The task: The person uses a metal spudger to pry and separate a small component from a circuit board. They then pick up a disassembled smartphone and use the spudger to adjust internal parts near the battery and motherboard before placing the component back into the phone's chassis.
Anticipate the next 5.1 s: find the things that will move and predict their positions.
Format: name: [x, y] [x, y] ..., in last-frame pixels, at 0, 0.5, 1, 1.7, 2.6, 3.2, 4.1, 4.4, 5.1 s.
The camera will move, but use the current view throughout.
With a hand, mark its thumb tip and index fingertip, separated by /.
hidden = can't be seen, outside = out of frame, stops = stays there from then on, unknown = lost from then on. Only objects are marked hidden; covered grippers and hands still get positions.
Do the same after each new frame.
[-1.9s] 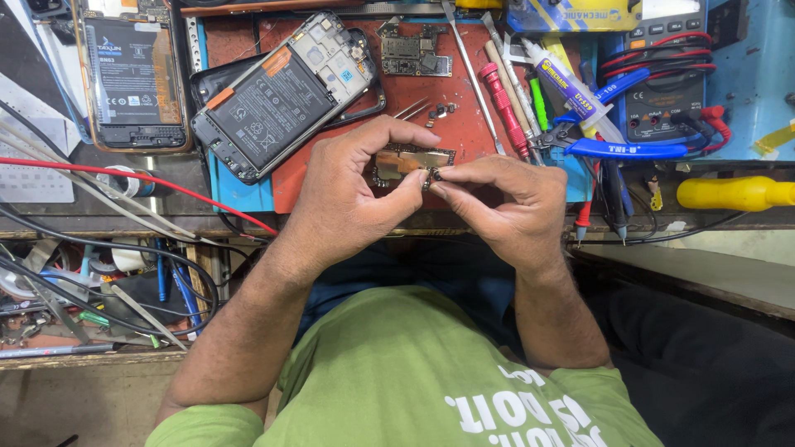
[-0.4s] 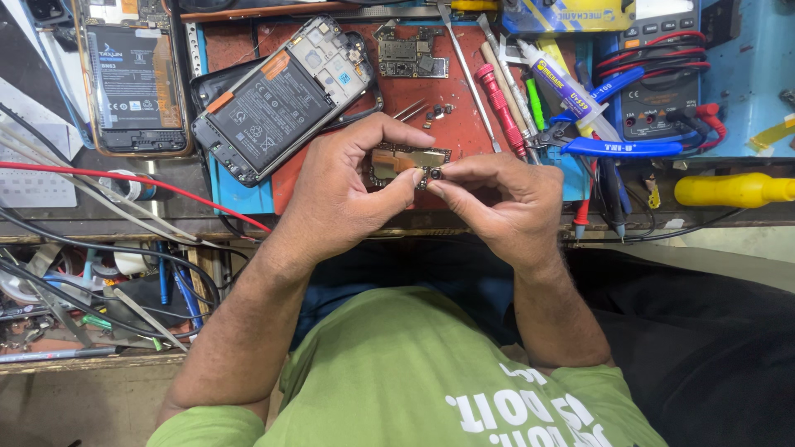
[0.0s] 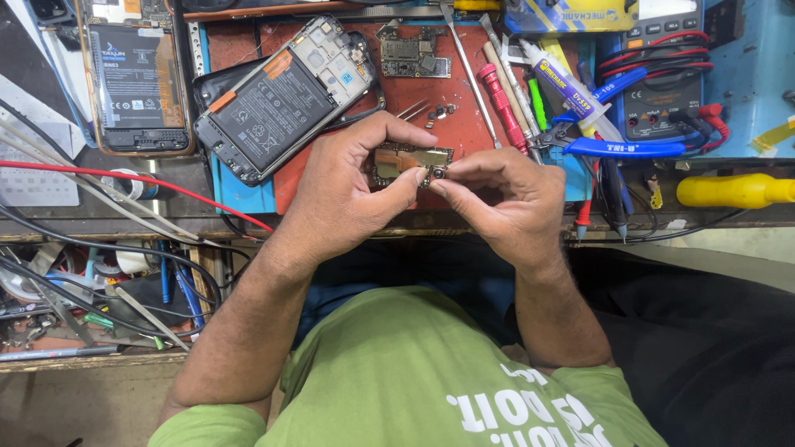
phone motherboard with copper tape: [410, 165] [408, 161] [398, 167] [385, 153] [390, 148] [408, 146] [415, 149] stops
square black camera module: [437, 171] [436, 166] [427, 168] [407, 139] [401, 131] [416, 125] hidden hidden hidden
tiny camera module with flex connector: [441, 112] [441, 112] [441, 112] hidden [468, 164] [447, 168] [432, 156] stops
left hand: [420, 174]/[427, 146] [422, 171]/[423, 141] [406, 182]/[409, 143] [369, 161]/[374, 112] [388, 168]/[380, 120] [403, 164]/[396, 114] [420, 165]/[405, 129] [421, 165]/[408, 129] [423, 165]/[413, 130]
right hand: [442, 185]/[455, 168] [442, 188]/[462, 151] [442, 184]/[466, 155] [438, 123]/[433, 97] [486, 181]/[511, 159] [462, 175]/[498, 157] [444, 166]/[485, 148] stops

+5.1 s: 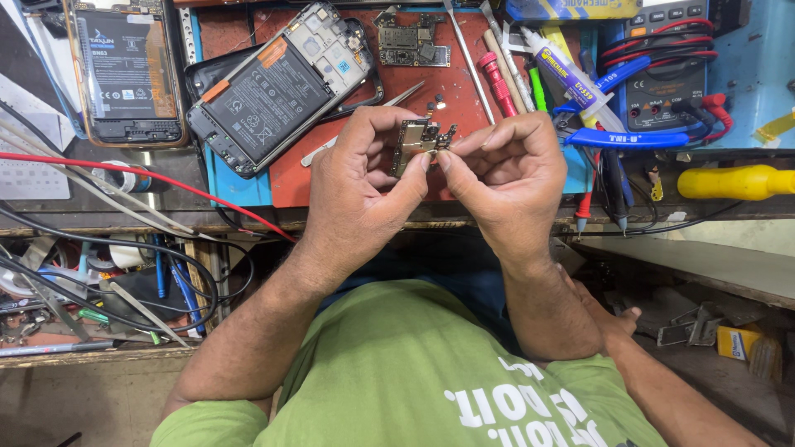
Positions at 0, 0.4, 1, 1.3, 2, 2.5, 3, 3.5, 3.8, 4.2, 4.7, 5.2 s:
phone motherboard with copper tape: [420, 143] [419, 142] [416, 136] [398, 147] [411, 144] [414, 146] [420, 155] [423, 160] [418, 158] [432, 149] [407, 181] [381, 156]
left hand: [427, 157]/[416, 120] [425, 157]/[415, 119] [421, 151]/[409, 109] [408, 158]/[386, 111] [398, 150]/[388, 86] [380, 161]/[357, 66] [375, 147]/[386, 88] [402, 159]/[405, 111] [398, 156]/[399, 103] [386, 155]/[411, 139] [398, 183]/[396, 121] [384, 168]/[388, 121]
right hand: [448, 157]/[492, 139] [449, 159]/[492, 136] [442, 172]/[472, 127] [423, 194]/[446, 146] [455, 155]/[456, 119] [454, 153]/[454, 125] [460, 167]/[467, 158] [465, 163]/[467, 151] [486, 140]/[494, 126] [453, 167]/[454, 149] [471, 136]/[469, 122] [447, 117]/[426, 94]

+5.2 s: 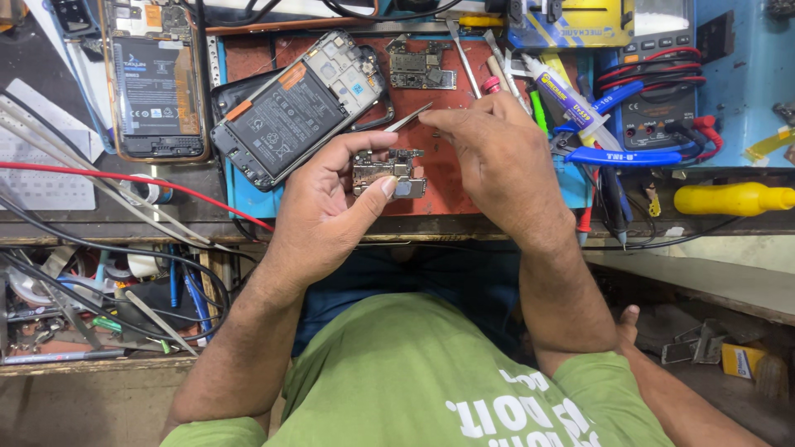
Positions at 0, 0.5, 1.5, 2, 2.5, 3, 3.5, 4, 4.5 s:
phone motherboard with copper tape: [388, 173] [385, 173] [412, 183] [409, 196] [409, 196] [409, 184] [427, 200] [415, 173] [417, 162]
tiny dark module with flex connector: hidden hidden [445, 186] [438, 199] [440, 200] [473, 182] [455, 192] [469, 161] [452, 156]
left hand: [390, 184]/[395, 140] [388, 184]/[392, 138] [388, 202]/[392, 193] [386, 209]/[370, 185] [374, 204]/[376, 154] [410, 206]/[388, 148] [425, 214]/[429, 215] [427, 179]/[429, 134] [428, 163]/[426, 134]
right hand: [450, 135]/[430, 114] [442, 139]/[433, 119] [461, 198]/[490, 177] [456, 205]/[484, 185] [458, 206]/[486, 186] [492, 182]/[516, 167] [469, 199]/[492, 186] [477, 164]/[491, 159] [463, 170]/[481, 156]

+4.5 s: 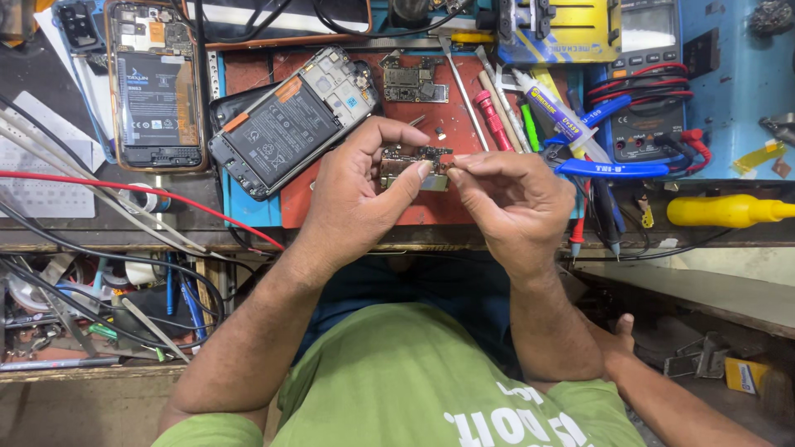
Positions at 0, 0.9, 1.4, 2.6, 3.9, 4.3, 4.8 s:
left hand: [424, 169]/[422, 141] [432, 171]/[432, 144] [432, 172]/[429, 144] [429, 173]/[427, 140] [427, 174]/[422, 137] [420, 171]/[417, 129] [420, 165]/[405, 121]
right hand: [459, 176]/[476, 161] [457, 170]/[491, 160] [456, 171]/[489, 161] [453, 169]/[495, 155] [449, 178]/[485, 157] [438, 184]/[473, 152] [448, 182]/[476, 148]

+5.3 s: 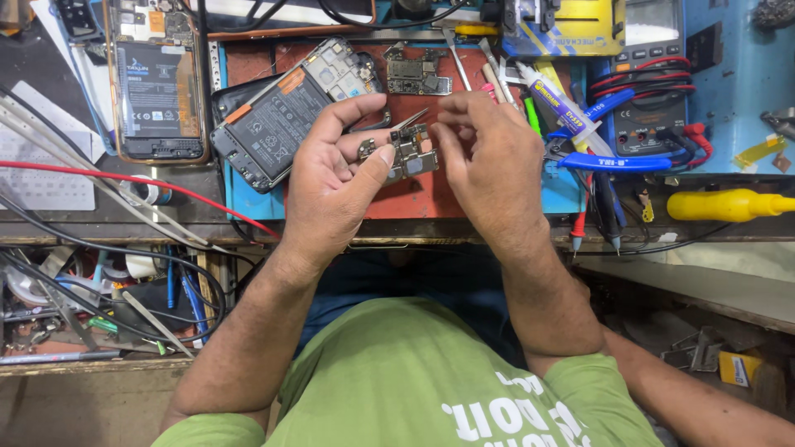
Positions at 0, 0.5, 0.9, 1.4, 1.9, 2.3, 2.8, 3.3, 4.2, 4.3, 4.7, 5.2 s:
phone motherboard with copper tape: [400, 151] [421, 165] [410, 176] [412, 178] [417, 153] [410, 166] [425, 150] [425, 151] [429, 148] [429, 147] [428, 153] [450, 167]
tiny dark module with flex connector: hidden [473, 157] [482, 169] [477, 174] [459, 196] [439, 181] [398, 165] [399, 165] [403, 158] [403, 158] hidden hidden
left hand: [388, 152]/[381, 99] [393, 182]/[416, 130] [381, 218]/[398, 137] [413, 197]/[410, 121] [416, 158]/[421, 115] [402, 177]/[391, 126] [390, 173]/[414, 122] [392, 174]/[383, 98] [398, 163]/[405, 138] [398, 160]/[404, 137] [397, 162]/[395, 124] [401, 176]/[400, 127]
right hand: [434, 125]/[446, 101] [476, 162]/[489, 149] [486, 177]/[493, 170] [487, 179]/[504, 166] [470, 206]/[487, 193] [443, 193]/[457, 180] [410, 173]/[416, 157] [407, 174]/[417, 161] [409, 168]/[426, 160] [409, 167]/[426, 161] [414, 164]/[441, 156] [427, 179]/[452, 145]

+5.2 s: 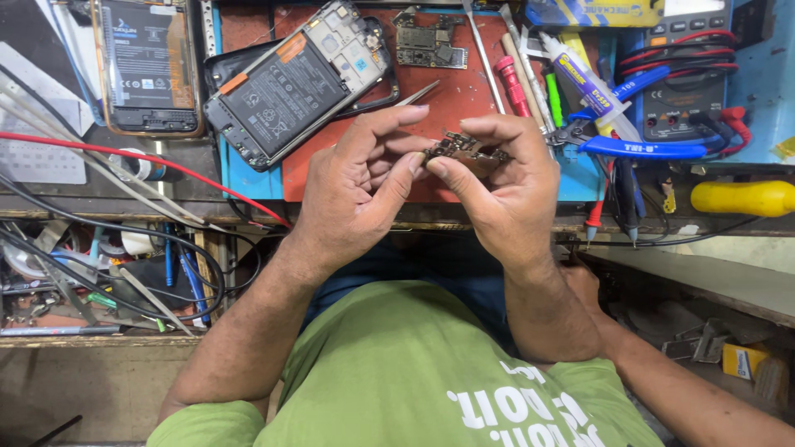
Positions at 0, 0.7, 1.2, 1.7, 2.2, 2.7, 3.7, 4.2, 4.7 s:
phone motherboard with copper tape: [467, 154] [467, 161] [466, 170] [464, 165] [457, 162] [451, 152] [456, 154] stops
open phone chassis with black battery and orange tabs: [297, 84] [297, 84] [297, 84] [297, 84] [297, 84] [297, 84] [327, 91] [380, 222] [377, 217]
left hand: [414, 162]/[416, 108] [415, 169]/[416, 122] [416, 175]/[416, 134] [414, 174]/[412, 122] [408, 163]/[403, 112] [405, 159]/[398, 105] [346, 151]/[267, 34] [385, 231]/[371, 170] [378, 220]/[354, 147]
right hand: [442, 166]/[471, 130] [445, 172]/[480, 141] [443, 182]/[483, 152] [444, 176]/[482, 146] [447, 182]/[474, 138] [455, 184]/[481, 127] [441, 207]/[449, 184] [466, 187]/[462, 164] [454, 178]/[451, 100]

